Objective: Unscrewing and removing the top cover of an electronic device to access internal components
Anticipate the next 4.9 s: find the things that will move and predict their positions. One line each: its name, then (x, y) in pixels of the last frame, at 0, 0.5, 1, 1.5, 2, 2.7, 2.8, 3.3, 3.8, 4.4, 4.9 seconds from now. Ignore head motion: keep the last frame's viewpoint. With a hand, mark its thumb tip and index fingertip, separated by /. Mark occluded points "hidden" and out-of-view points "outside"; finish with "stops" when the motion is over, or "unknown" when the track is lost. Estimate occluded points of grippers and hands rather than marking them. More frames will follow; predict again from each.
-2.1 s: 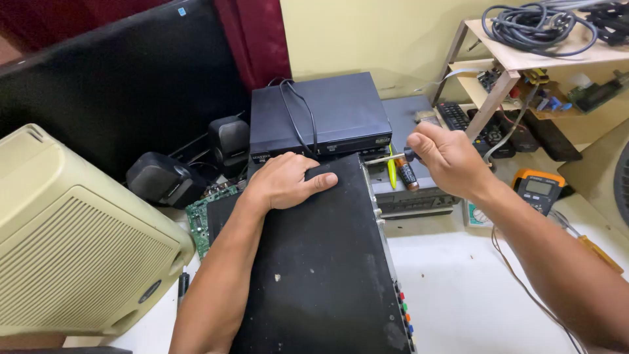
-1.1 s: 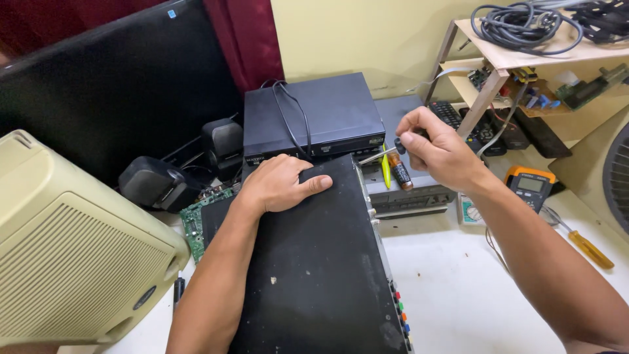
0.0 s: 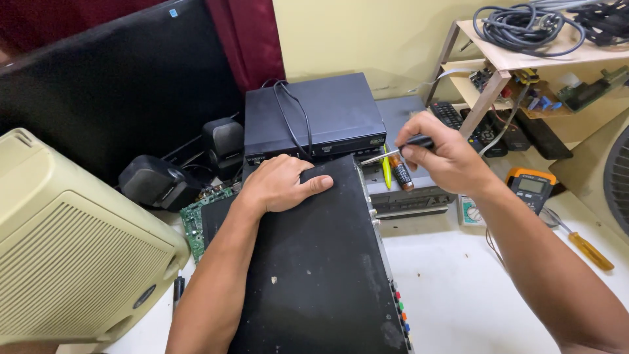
black DVD home theater unit with colored terminals: (313, 272) (313, 272) (314, 272) (314, 273) (314, 272) (312, 275) (312, 274) (313, 275) (311, 278) (310, 283) (311, 294)
black-handled screwdriver: (401, 149) (392, 184) (413, 205) (409, 207) hidden hidden hidden (410, 210) (481, 268) (424, 335) outside
left hand: (334, 177)/(307, 194) (334, 178)/(306, 194) (337, 178)/(309, 195) (338, 179)/(310, 196) (337, 179)/(310, 195) (336, 179)/(308, 196) (337, 179)/(308, 195) (336, 180)/(308, 197) (330, 182)/(293, 191) (334, 178)/(297, 192) (354, 184)/(310, 194)
right hand: (406, 147)/(401, 143) (386, 163)/(383, 163) (365, 162)/(362, 165) (365, 168)/(359, 158) (366, 165)/(362, 165) (386, 176)/(378, 177) (387, 173)/(379, 175) (421, 215)/(415, 212) (488, 270)/(483, 259) (432, 347)/(429, 331) outside/(439, 353)

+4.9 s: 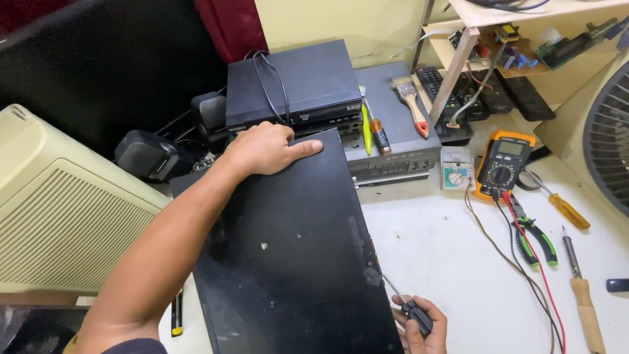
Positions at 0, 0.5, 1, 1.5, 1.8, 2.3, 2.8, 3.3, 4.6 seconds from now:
black DVD home theater unit with colored terminals: (290, 248) (299, 244) (310, 245) (287, 263) (278, 258) (271, 258) (269, 272) (269, 272) (268, 267)
black-handled screwdriver: (407, 306) (439, 189) (391, 129) (364, 160) (398, 150) (377, 150) (385, 152) (393, 154) (388, 167)
left hand: (321, 143)/(286, 156) (243, 132)/(238, 159) (201, 182)/(201, 195) (343, 200)/(313, 197) (334, 210)/(299, 200) (335, 224)/(296, 208) (342, 242)/(295, 221) (344, 240)/(295, 221) (338, 235)/(297, 212)
right hand: (410, 318)/(414, 301) (450, 197)/(448, 186) (397, 132)/(394, 121) (370, 164)/(367, 152) (399, 129)/(398, 123) (371, 135)/(369, 121) (379, 137)/(380, 119) (387, 139)/(388, 121) (373, 129)/(380, 138)

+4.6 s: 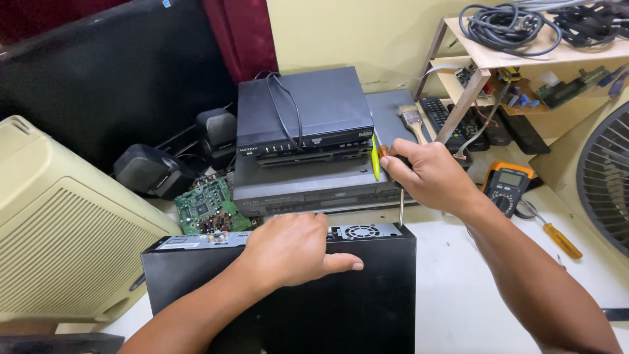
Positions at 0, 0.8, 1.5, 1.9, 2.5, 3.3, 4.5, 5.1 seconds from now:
black-handled screwdriver: (402, 197) (402, 188) (408, 190) (404, 187) (406, 186) (403, 186) (417, 174) hidden
right hand: (389, 159)/(395, 168) (389, 181)/(387, 158) (414, 165)/(396, 167) (410, 171)/(391, 162) (404, 170)/(399, 152) (402, 179)/(396, 153) (430, 165)/(440, 152) (395, 221)/(401, 228)

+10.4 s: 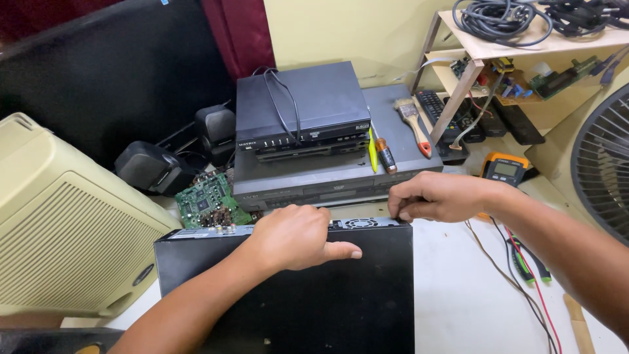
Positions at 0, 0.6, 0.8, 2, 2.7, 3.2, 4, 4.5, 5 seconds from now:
black DVD home theater unit with colored terminals: (289, 292) (288, 293) (290, 291) (303, 288) (335, 294) (334, 301) (354, 290) (355, 287) (355, 293)
black-handled screwdriver: hidden hidden hidden hidden hidden hidden hidden (453, 263) (446, 243)
left hand: (357, 253)/(314, 234) (357, 255)/(314, 234) (358, 253)/(314, 233) (364, 229)/(326, 229) (383, 220)/(353, 227) (279, 262)/(264, 230) (265, 313)/(251, 283) (262, 234)/(256, 215) (257, 236)/(250, 217)
right hand: (401, 213)/(397, 220) (397, 209)/(400, 214) (393, 179)/(395, 180) (384, 171)/(377, 165) (419, 257)/(425, 244) (423, 298)/(419, 288) (446, 294)/(437, 277) (422, 212)/(417, 204) (423, 209)/(421, 199)

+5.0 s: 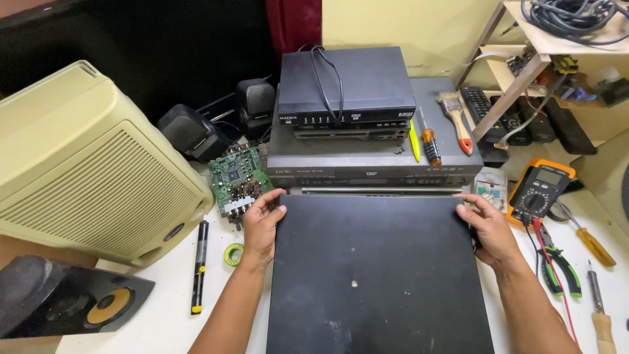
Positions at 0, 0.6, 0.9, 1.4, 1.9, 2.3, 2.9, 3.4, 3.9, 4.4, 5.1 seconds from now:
black DVD home theater unit with colored terminals: (376, 277) (379, 281) (382, 275) (394, 197) (403, 207) (403, 226) (402, 213) (393, 267) (388, 273) (395, 282) (392, 278)
black-handled screwdriver: (476, 241) (492, 254) (495, 268) (528, 224) (524, 247) (530, 265) (517, 265) (513, 254) (510, 244) (579, 234) (395, 159)
left hand: (286, 209)/(280, 190) (290, 218)/(286, 207) (292, 206)/(284, 188) (282, 181)/(251, 122) (277, 235)/(250, 165) (282, 261)/(251, 185) (284, 244)/(273, 190) (283, 207)/(258, 182) (330, 204)/(294, 198) (397, 237)/(337, 218) (395, 232)/(348, 211)
right hand: (456, 203)/(455, 194) (469, 221)/(464, 204) (472, 217)/(464, 216) (537, 196)/(540, 158) (529, 241)/(554, 184) (531, 259)/(558, 198) (493, 241)/(503, 234) (505, 237)/(494, 221) (485, 255)/(471, 245) (586, 248)/(605, 211) (388, 153)/(385, 126)

